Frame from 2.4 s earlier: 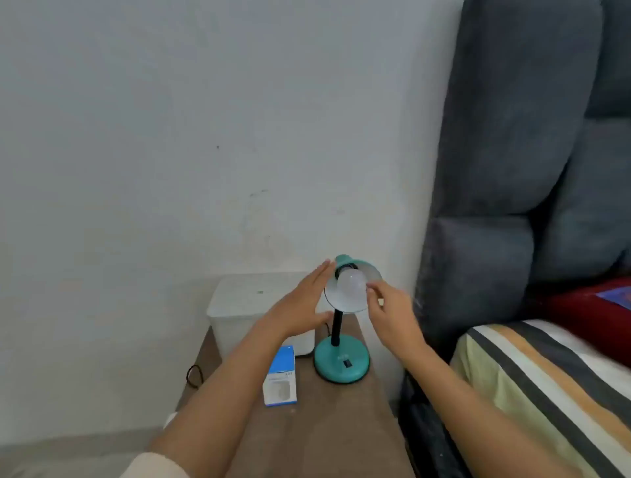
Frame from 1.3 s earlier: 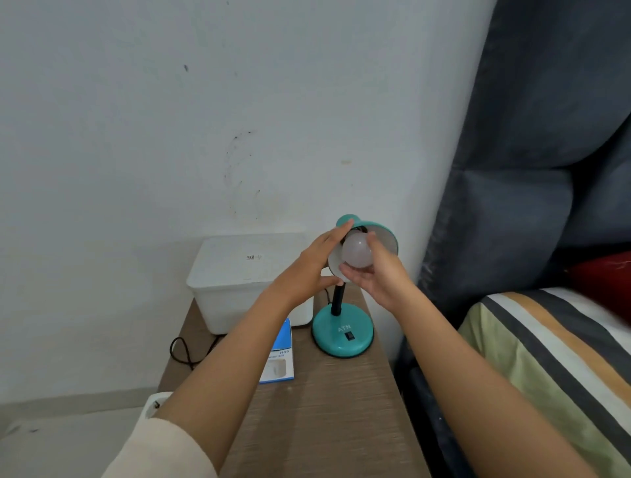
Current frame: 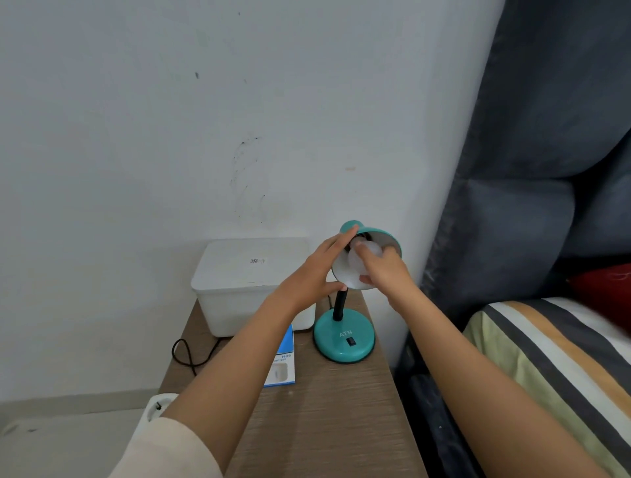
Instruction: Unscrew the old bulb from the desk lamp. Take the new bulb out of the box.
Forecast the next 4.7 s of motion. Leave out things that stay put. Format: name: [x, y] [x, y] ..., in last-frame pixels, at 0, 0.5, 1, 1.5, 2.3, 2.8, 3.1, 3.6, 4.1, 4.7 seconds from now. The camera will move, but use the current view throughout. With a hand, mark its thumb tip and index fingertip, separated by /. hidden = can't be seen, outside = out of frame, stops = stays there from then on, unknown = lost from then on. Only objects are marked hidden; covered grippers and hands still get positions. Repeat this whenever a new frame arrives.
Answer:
white light bulb: [365, 255] [363, 257] [365, 337] [322, 371] [310, 383] stops
white light bulb: hidden hidden hidden hidden hidden [270, 349] [270, 349] [268, 349] [271, 346] [293, 348]
blue and white bulb carton: [283, 360] [283, 360] [283, 360] [274, 353] [269, 358] stops
left hand: [349, 286]/[357, 224] [347, 287]/[355, 224] [318, 298]/[313, 265] [290, 357]/[260, 315] [285, 368]/[260, 320] [285, 368]/[262, 315] [285, 370]/[256, 308] stops
right hand: [355, 240]/[374, 245] [367, 272]/[364, 243] [346, 339]/[369, 315] [309, 378]/[326, 361] [269, 353]/[268, 332] [275, 322]/[271, 318] [277, 295]/[277, 293] [265, 352]/[267, 336] [265, 349]/[266, 329] [284, 355]/[291, 332]

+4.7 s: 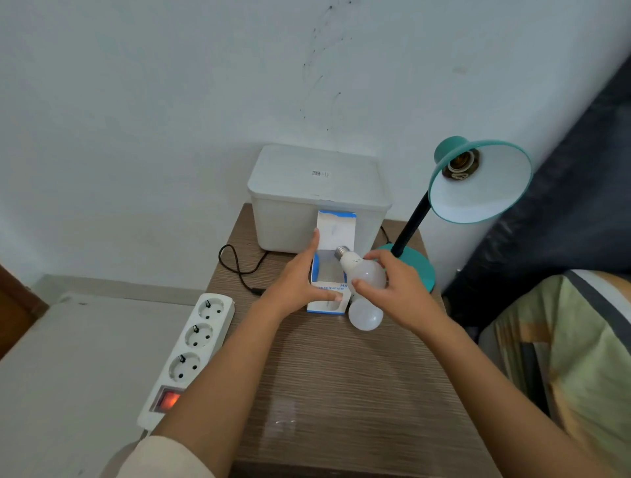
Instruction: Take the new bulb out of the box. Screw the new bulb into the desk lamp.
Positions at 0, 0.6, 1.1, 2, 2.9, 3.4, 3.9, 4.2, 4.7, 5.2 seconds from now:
white light bulb: [363, 272] [376, 273] [369, 263] [366, 262] [479, 186] [472, 180] [468, 180] [468, 180] [472, 176] [473, 176]
blue and white bulb carton: [329, 281] [332, 281] [333, 283] [331, 281] [342, 293] stops
left hand: [345, 297]/[314, 228] [344, 299]/[316, 228] [344, 297]/[320, 232] [339, 293]/[324, 247] [460, 225]/[475, 132] [458, 218]/[479, 136] [445, 220]/[473, 137] [441, 218]/[473, 138] [443, 217]/[469, 138] [446, 216]/[470, 141]
right hand: [352, 278]/[360, 255] [374, 263]/[376, 251] [362, 243]/[366, 243] [351, 263]/[364, 248] [475, 178]/[492, 170] [466, 167]/[486, 165] [458, 183]/[493, 155] [461, 169]/[484, 168] [467, 166]/[479, 173] [471, 160]/[477, 178]

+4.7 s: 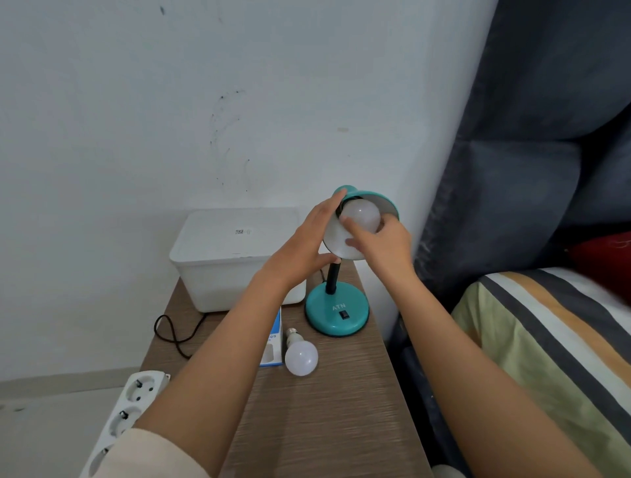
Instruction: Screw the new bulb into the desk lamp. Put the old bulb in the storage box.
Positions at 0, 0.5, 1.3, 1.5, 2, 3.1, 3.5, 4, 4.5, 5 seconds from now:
left hand: [340, 257]/[342, 191] [342, 256]/[343, 193] [339, 257]/[341, 192] [339, 256]/[341, 191] [337, 256]/[340, 192] [344, 252]/[344, 190] [325, 258]/[322, 204] [213, 258]/[193, 264] [209, 259]/[187, 240] [208, 246]/[183, 231]
right hand: [344, 213]/[362, 215] [344, 209]/[362, 219] [342, 217]/[364, 212] [346, 208]/[367, 210] [342, 221]/[369, 206] [346, 231]/[367, 201] [352, 242]/[360, 211] [290, 264]/[303, 272] [288, 237]/[306, 226] [288, 232]/[305, 221]

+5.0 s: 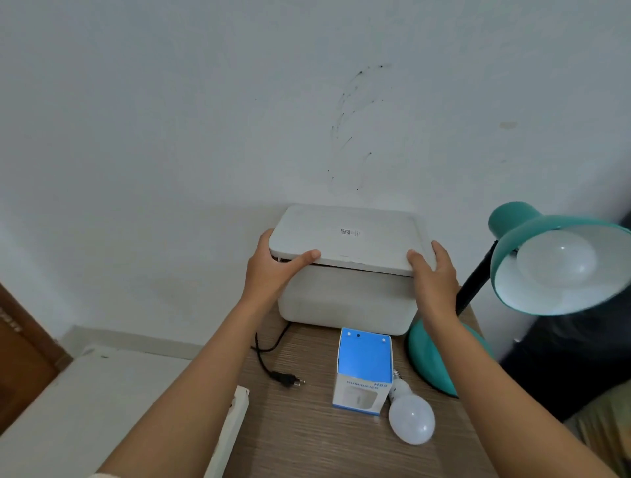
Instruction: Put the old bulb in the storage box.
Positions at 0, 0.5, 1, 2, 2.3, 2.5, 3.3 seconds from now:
white light bulb: [410, 414] [410, 414] [410, 414] [410, 414] [410, 414] [410, 414] [412, 392]
white storage box lid: [349, 237] [340, 221] [350, 406] outside stops
left hand: [316, 251]/[286, 227] [305, 252]/[269, 212] outside/[228, 407] outside outside outside [332, 269]/[285, 247]
right hand: [412, 249]/[432, 237] [412, 243]/[437, 224] [471, 466]/[497, 411] outside outside outside [399, 400]/[419, 383]

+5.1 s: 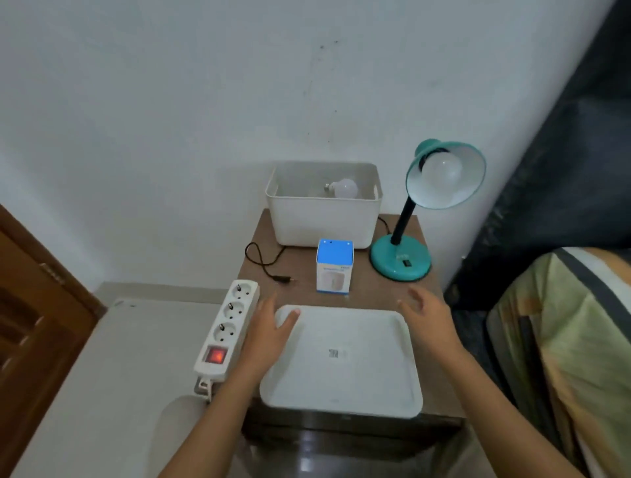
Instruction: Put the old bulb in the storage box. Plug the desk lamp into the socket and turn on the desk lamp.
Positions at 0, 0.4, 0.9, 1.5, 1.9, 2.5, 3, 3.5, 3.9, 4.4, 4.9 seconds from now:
white storage box lid: [340, 357] [336, 351] [339, 310] [324, 197] [324, 188] [326, 182] stops
black plug with cord: [282, 279] [282, 279] [282, 279] [282, 279] [282, 279] [282, 279] [282, 279] [282, 279] [282, 279] [279, 277] [242, 272]
left hand: [299, 302]/[282, 289] [291, 352]/[268, 328] [285, 314]/[262, 284] [283, 185]/[262, 169] [288, 175]/[271, 166] [291, 169]/[282, 165] [286, 176]/[273, 168] [281, 181]/[279, 176] [256, 268]/[237, 258] [250, 308]/[228, 284] [249, 309]/[230, 284]
right hand: [395, 299]/[407, 284] [392, 358]/[408, 334] [401, 319]/[423, 291] [369, 186]/[378, 175] [366, 174]/[374, 164] [369, 173]/[376, 166] [373, 182]/[378, 176] [371, 187]/[381, 181] [311, 228]/[313, 213] [280, 278]/[275, 276] [242, 275]/[237, 265]

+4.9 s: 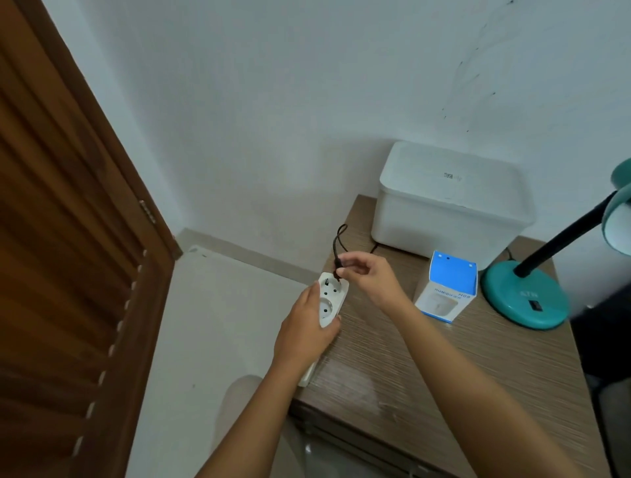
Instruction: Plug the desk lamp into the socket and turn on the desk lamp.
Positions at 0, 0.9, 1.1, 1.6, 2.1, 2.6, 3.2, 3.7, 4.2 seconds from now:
black plug with cord: [338, 268] [328, 284] stops
left hand: [340, 313]/[323, 278] [337, 312]/[323, 284] [338, 312]/[324, 282] [339, 312]/[325, 283] [359, 275]/[345, 264] [547, 291]/[530, 279] [527, 300]/[490, 269] stops
right hand: [339, 272]/[335, 259] [330, 289]/[323, 281] [327, 285]/[327, 280] [329, 288]/[325, 283] [406, 265]/[397, 256] [559, 307]/[557, 302] [539, 298]/[562, 283] [545, 299]/[566, 285] [544, 298]/[567, 288]

